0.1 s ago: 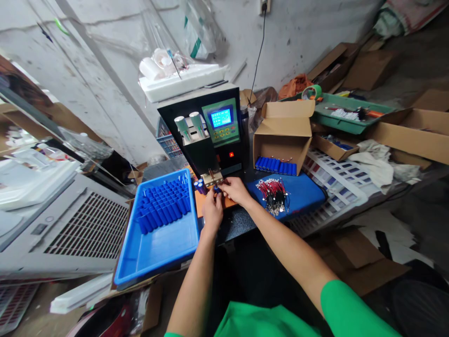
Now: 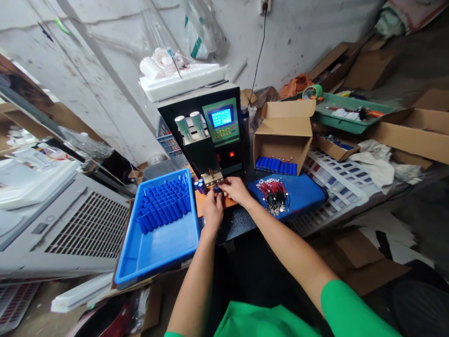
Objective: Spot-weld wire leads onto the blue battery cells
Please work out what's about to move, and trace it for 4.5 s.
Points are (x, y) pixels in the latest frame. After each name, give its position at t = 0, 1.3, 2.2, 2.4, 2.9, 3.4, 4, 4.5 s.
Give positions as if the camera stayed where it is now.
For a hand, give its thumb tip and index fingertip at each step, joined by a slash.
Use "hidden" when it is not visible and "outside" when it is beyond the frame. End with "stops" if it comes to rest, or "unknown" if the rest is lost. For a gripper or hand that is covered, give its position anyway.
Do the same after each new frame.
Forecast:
blue battery cell: (217, 190) (220, 192) (248, 193) (257, 181) (278, 162) hidden hidden hidden
red and black wire lead: (222, 185) (226, 193) (255, 197) hidden hidden hidden hidden hidden
left hand: (219, 193)/(218, 186) (222, 195)/(223, 191) (245, 196)/(247, 189) (247, 193)/(245, 182) (233, 196)/(233, 191) (236, 197)/(234, 191) (236, 197)/(235, 192) (238, 198)/(236, 194)
right hand: (215, 182)/(221, 188) (220, 194)/(219, 191) (247, 195)/(243, 188) (260, 182)/(258, 175) (275, 163)/(274, 161) (282, 165)/(278, 166) (285, 166)/(283, 169) (277, 167)/(275, 171)

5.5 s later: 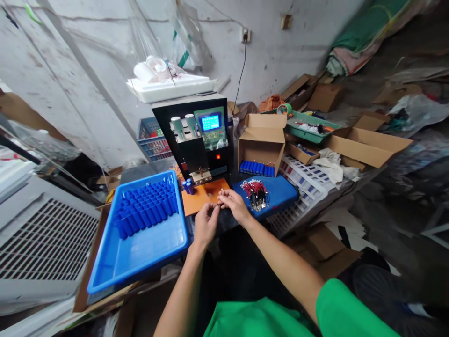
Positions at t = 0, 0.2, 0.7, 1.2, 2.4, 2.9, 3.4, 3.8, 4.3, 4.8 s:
blue battery cell: (192, 189) (192, 189) (192, 189) (189, 189) (204, 192) stops
red and black wire lead: (220, 199) (218, 203) (221, 206) (221, 209) (223, 205) (222, 199) (209, 186) stops
left hand: (219, 206)/(218, 209) (217, 207)/(216, 212) (206, 202)/(203, 204) (195, 189)/(186, 195) (208, 193)/(205, 197) (211, 192)/(205, 191) stops
right hand: (219, 197)/(219, 196) (216, 206)/(218, 207) (220, 204)/(222, 207) (220, 205)/(223, 208) (221, 203)/(224, 206) (221, 195)/(223, 197) (209, 183)/(210, 186) stops

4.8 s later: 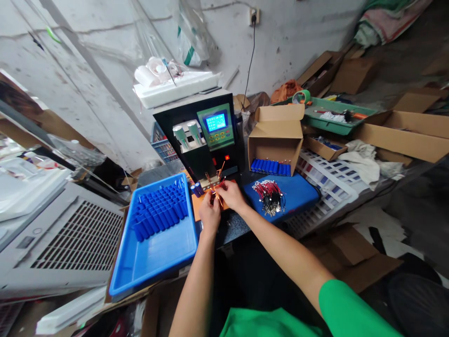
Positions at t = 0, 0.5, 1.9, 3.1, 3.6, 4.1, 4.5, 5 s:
left hand: (217, 195)/(216, 190) (218, 194)/(217, 190) (218, 204)/(218, 203) (219, 194)/(218, 191) (218, 194)/(218, 189) stops
right hand: (216, 186)/(216, 189) (221, 190)/(224, 194) (222, 197)/(223, 198) (225, 186)/(228, 191) (220, 185)/(222, 190) unknown

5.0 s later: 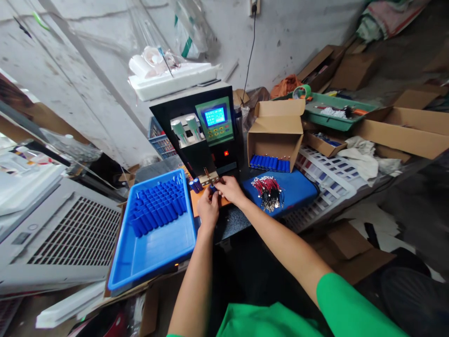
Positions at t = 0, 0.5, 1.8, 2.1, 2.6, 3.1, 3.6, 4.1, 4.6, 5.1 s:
blue battery cell: (212, 190) (212, 190) (280, 159) (280, 160) (285, 161) (285, 161) (285, 161) (285, 161) (285, 161) hidden
left hand: (216, 192)/(213, 185) (216, 192)/(216, 187) (223, 191)/(220, 185) (223, 191)/(221, 186) (223, 191)/(220, 186) (223, 191)/(220, 186) (224, 191)/(221, 187) (224, 192)/(221, 187) (223, 191)/(220, 186) (248, 190)/(247, 184)
right hand: (214, 183)/(216, 186) (223, 185)/(223, 186) (277, 163)/(273, 158) (280, 160)/(275, 155) (272, 174)/(275, 178) (273, 172)/(277, 178) (274, 171)/(278, 178) (276, 175)/(275, 178) (275, 172)/(273, 174) (258, 186)/(257, 188)

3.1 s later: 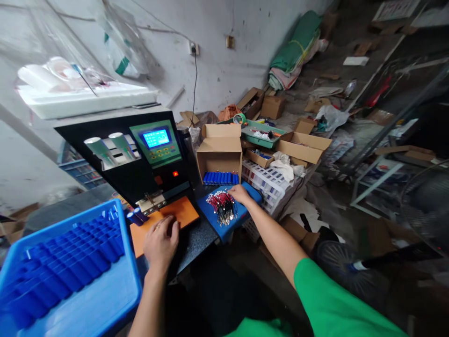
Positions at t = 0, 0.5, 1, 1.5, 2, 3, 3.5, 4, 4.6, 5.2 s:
red and black wire lead: hidden hidden hidden hidden hidden (224, 197) (222, 195) (196, 224) (185, 230) (183, 236)
left hand: (177, 222)/(173, 216) (177, 222)/(174, 217) (178, 222)/(174, 217) (177, 222)/(173, 216) (204, 214)/(202, 208) (191, 240)/(191, 237) (182, 249)/(184, 243) (194, 235)/(190, 229) (186, 240)/(188, 237) (164, 237)/(164, 238)
right hand: (227, 191)/(232, 196) (228, 190)/(233, 196) (231, 193)/(230, 196) (228, 190)/(227, 192) (214, 207)/(214, 209) (225, 190)/(224, 192) (221, 184)/(224, 189) (194, 212)/(196, 217) (185, 224)/(188, 230) (179, 233)/(183, 235)

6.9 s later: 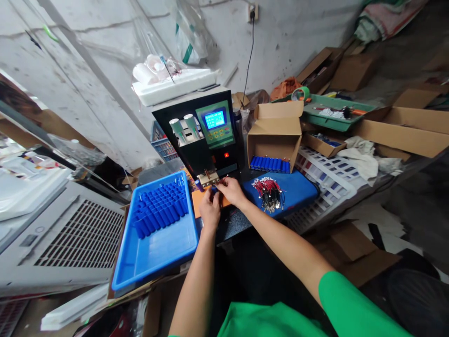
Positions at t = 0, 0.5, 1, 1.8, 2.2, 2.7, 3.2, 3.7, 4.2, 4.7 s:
red and black wire lead: (218, 185) (218, 185) (218, 185) (220, 186) (221, 187) (222, 187) (224, 191) (224, 190) (227, 189) (224, 188)
left hand: (218, 191)/(217, 187) (218, 191)/(216, 184) (218, 191)/(217, 186) (218, 191)/(216, 186) (219, 192)/(218, 189) (219, 203)/(217, 201) (219, 203)/(220, 204) (220, 200)/(221, 193) (223, 199)/(219, 189) (218, 191)/(219, 194)
right hand: (215, 183)/(216, 186) (214, 184)/(215, 186) (214, 183)/(215, 186) (217, 185)/(218, 186) (221, 186)/(226, 191) (222, 185)/(227, 191) (220, 191)/(224, 193) (224, 188)/(226, 191) (226, 183)/(230, 188) (225, 184)/(229, 188)

